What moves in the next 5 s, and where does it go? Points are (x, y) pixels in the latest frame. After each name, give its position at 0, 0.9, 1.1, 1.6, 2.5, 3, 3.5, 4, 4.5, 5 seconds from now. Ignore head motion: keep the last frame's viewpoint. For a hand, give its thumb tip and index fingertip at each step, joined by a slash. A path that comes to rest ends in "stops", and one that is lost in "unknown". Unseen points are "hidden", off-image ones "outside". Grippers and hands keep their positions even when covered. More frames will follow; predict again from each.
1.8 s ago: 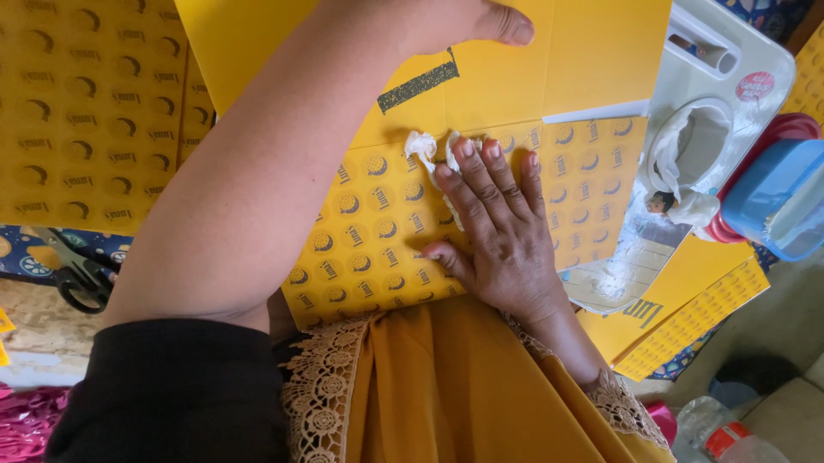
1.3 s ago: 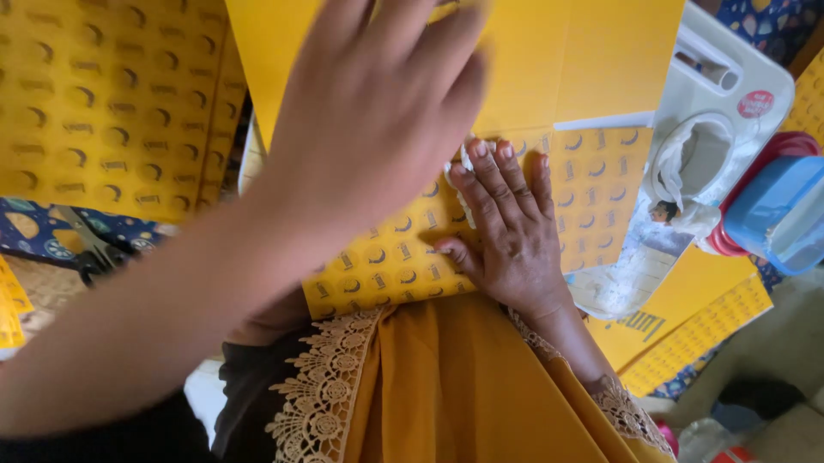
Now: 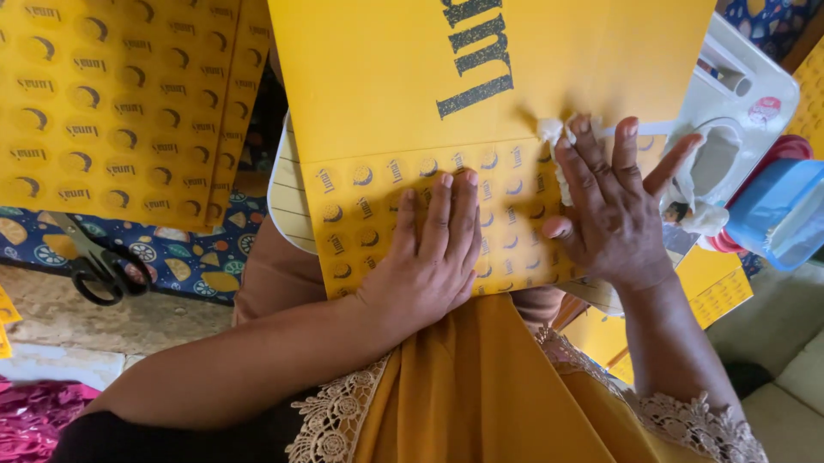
yellow Luna's paper bag: (483, 96) (489, 77) (484, 82) (482, 88) (487, 88) (484, 80) (527, 72) (483, 84) (487, 84) (503, 87)
crumpled white tissue: (556, 141) (290, 168) (274, 163) (555, 90) (598, 93) (512, 118) (347, 135) (260, 64) (603, 80) (682, 196)
left hand: (479, 253)/(476, 198) (464, 254)/(466, 220) (448, 251)/(458, 242) (471, 259)/(476, 191) (473, 263)/(477, 196) (478, 259)/(476, 202) (466, 250)/(468, 229) (454, 264)/(459, 218) (478, 265)/(479, 194) (500, 234)/(476, 204)
right hand: (545, 230)/(559, 138) (368, 256)/(290, 184) (336, 260)/(285, 158) (541, 195)/(561, 81) (591, 185)/(627, 87) (530, 224)/(514, 128) (409, 230)/(340, 150) (283, 202)/(246, 85) (604, 149)/(632, 76) (700, 239)/(716, 250)

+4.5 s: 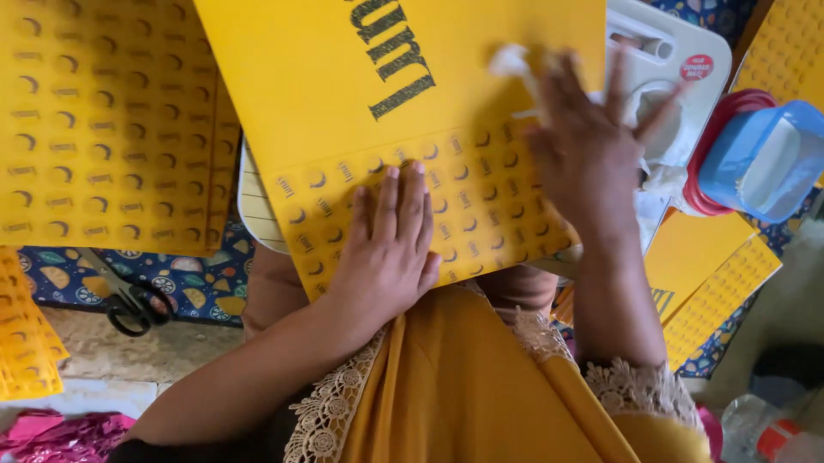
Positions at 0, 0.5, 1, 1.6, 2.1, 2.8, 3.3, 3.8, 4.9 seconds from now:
yellow Luna's paper bag: (412, 90) (417, 89) (416, 90) (423, 99) (465, 167) (499, 208) (480, 208) (464, 210) (446, 200)
crumpled white tissue: (521, 71) (631, 173) stops
left hand: (439, 254)/(426, 187) (449, 220)/(420, 195) (430, 235)/(423, 193) (292, 161)/(250, 124) (311, 283)/(269, 252) (282, 353)/(234, 326) (261, 326)/(210, 294) (286, 300)/(268, 296) (278, 258)/(273, 225)
right hand: (531, 129)/(537, 61) (639, 198)/(652, 205) (452, 191)/(457, 150) (487, 186)/(504, 158) (576, 241)/(593, 221) (600, 266)/(651, 236) (609, 280)/(670, 271) (617, 282)/(675, 283) (595, 258)/(644, 248)

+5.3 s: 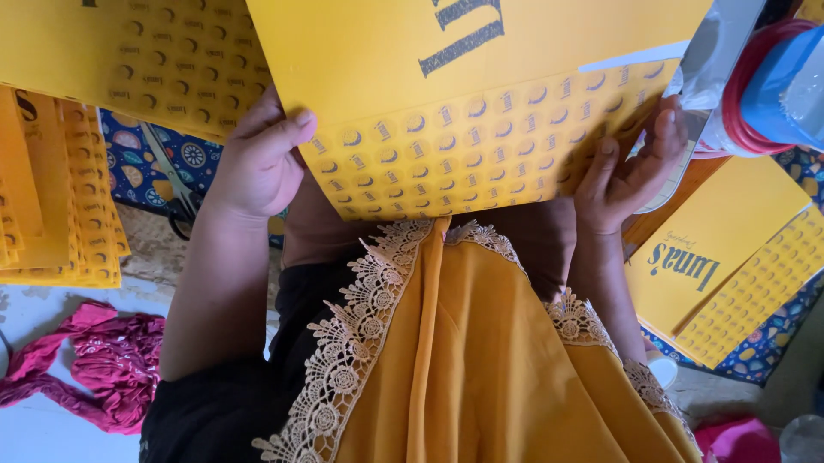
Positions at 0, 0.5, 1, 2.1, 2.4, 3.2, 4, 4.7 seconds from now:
yellow Luna's paper bag: (470, 49) (463, 42) (451, 35) (155, 50) (140, 27) hidden hidden (120, 5)
yellow Luna's paper bag: (721, 257) (721, 257) (721, 257) (721, 257) (721, 257) (721, 257) (710, 275) (757, 297)
left hand: (307, 115)/(319, 66) (318, 131)/(322, 84) (305, 122)/(317, 82) (93, 89)/(77, 73) (124, 82)/(49, 75) (347, 120)/(345, 92) (425, 121)/(443, 101) (406, 126)/(417, 105)
right hand: (617, 144)/(667, 117) (616, 135)/(666, 102) (612, 117)/(653, 77) (597, 115)/(622, 85) (606, 121)/(624, 96) (703, 272)/(720, 265) (633, 281)/(672, 263) (696, 317)/(726, 288)

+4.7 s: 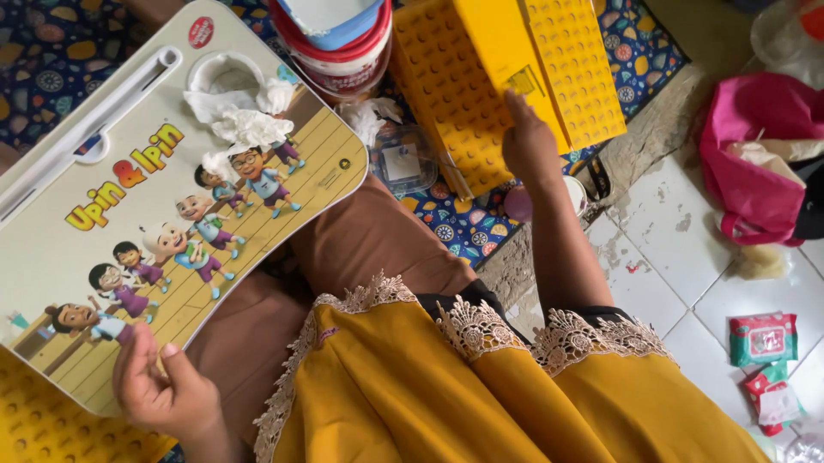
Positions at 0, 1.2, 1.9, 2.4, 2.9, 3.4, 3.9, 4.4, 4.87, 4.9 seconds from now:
yellow Luna's paper bag: (534, 64) (31, 332) (93, 251) (93, 243) (90, 252) (100, 244) (98, 234) stops
thin glue applicator stick: (451, 170) hidden hidden hidden hidden hidden (414, 78) outside outside outside
left hand: (162, 343)/(141, 334) (141, 434)/(96, 438) (154, 376)/(136, 364) (58, 429)/(62, 439) (84, 404)/(76, 397) (82, 395)/(65, 387) (87, 397)/(62, 382) (97, 392)/(69, 381) (96, 389)/(84, 380) (96, 390)/(82, 380)
right hand: (519, 133)/(506, 92) (150, 352)/(126, 353) (226, 297)/(205, 260) (240, 300)/(216, 267) (387, 140)/(388, 141) (443, 156)/(453, 162) (454, 96)/(447, 100) outside stops

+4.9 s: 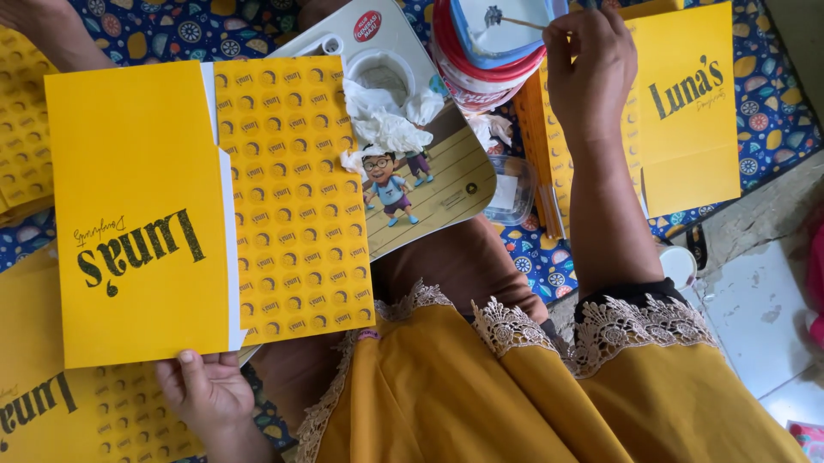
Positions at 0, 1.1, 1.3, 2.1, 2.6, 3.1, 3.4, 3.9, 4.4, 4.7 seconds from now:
yellow Luna's paper bag: (216, 208) (221, 205) (206, 220) (183, 263) (180, 265) (180, 263) (177, 265) (178, 270) (174, 270) (171, 274)
thin glue applicator stick: (519, 22) (466, 81) (401, 133) (269, 279) (264, 303) (256, 280) (256, 243) (242, 210) (233, 168) (229, 151)
left hand: (186, 352)/(174, 339) (197, 350)/(170, 332) (211, 341)/(166, 341) (206, 349)/(155, 339) (206, 345)/(155, 339) (207, 345)/(158, 337) (204, 348)/(160, 336) (201, 347)/(154, 337) stops
right hand: (554, 29)/(555, 36) (492, 88)/(495, 98) (431, 137)/(427, 142) (296, 266)/(291, 265) (294, 291)/(285, 290) (288, 268)/(279, 269) (283, 234)/(278, 232) (270, 202)/(265, 200) (262, 159)/(258, 159) (258, 145)/(256, 144)

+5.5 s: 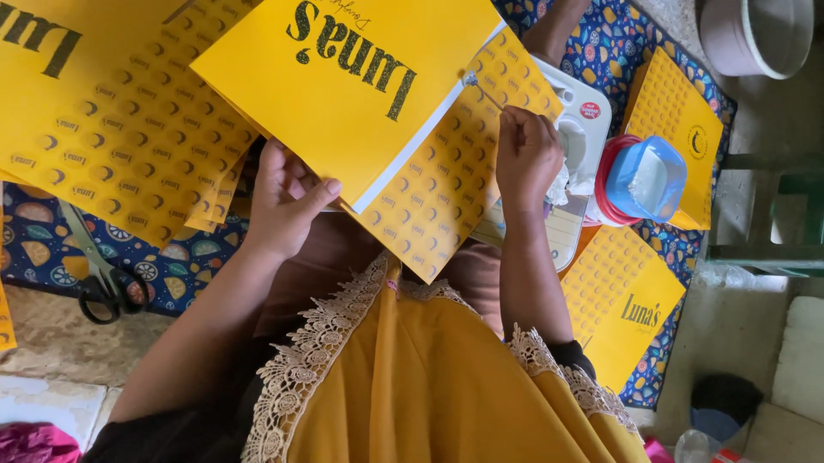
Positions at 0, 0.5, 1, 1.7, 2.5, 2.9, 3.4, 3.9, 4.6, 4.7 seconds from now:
yellow Luna's paper bag: (399, 113) (400, 117) (400, 118) (397, 119) (404, 124) (400, 125) (400, 127) stops
thin glue applicator stick: (487, 94) (458, 139) (450, 152) (471, 118) (407, 203) (414, 184) (423, 179) (392, 224) (369, 246) (383, 233)
right hand: (509, 114)/(508, 112) (477, 158)/(477, 154) (475, 168)/(474, 164) (493, 139)/(493, 135) (440, 219)/(438, 214) (441, 205)/(439, 202) (450, 201)/(450, 195) (416, 244)/(420, 239) (396, 256)/(400, 254) (407, 251)/(410, 246)

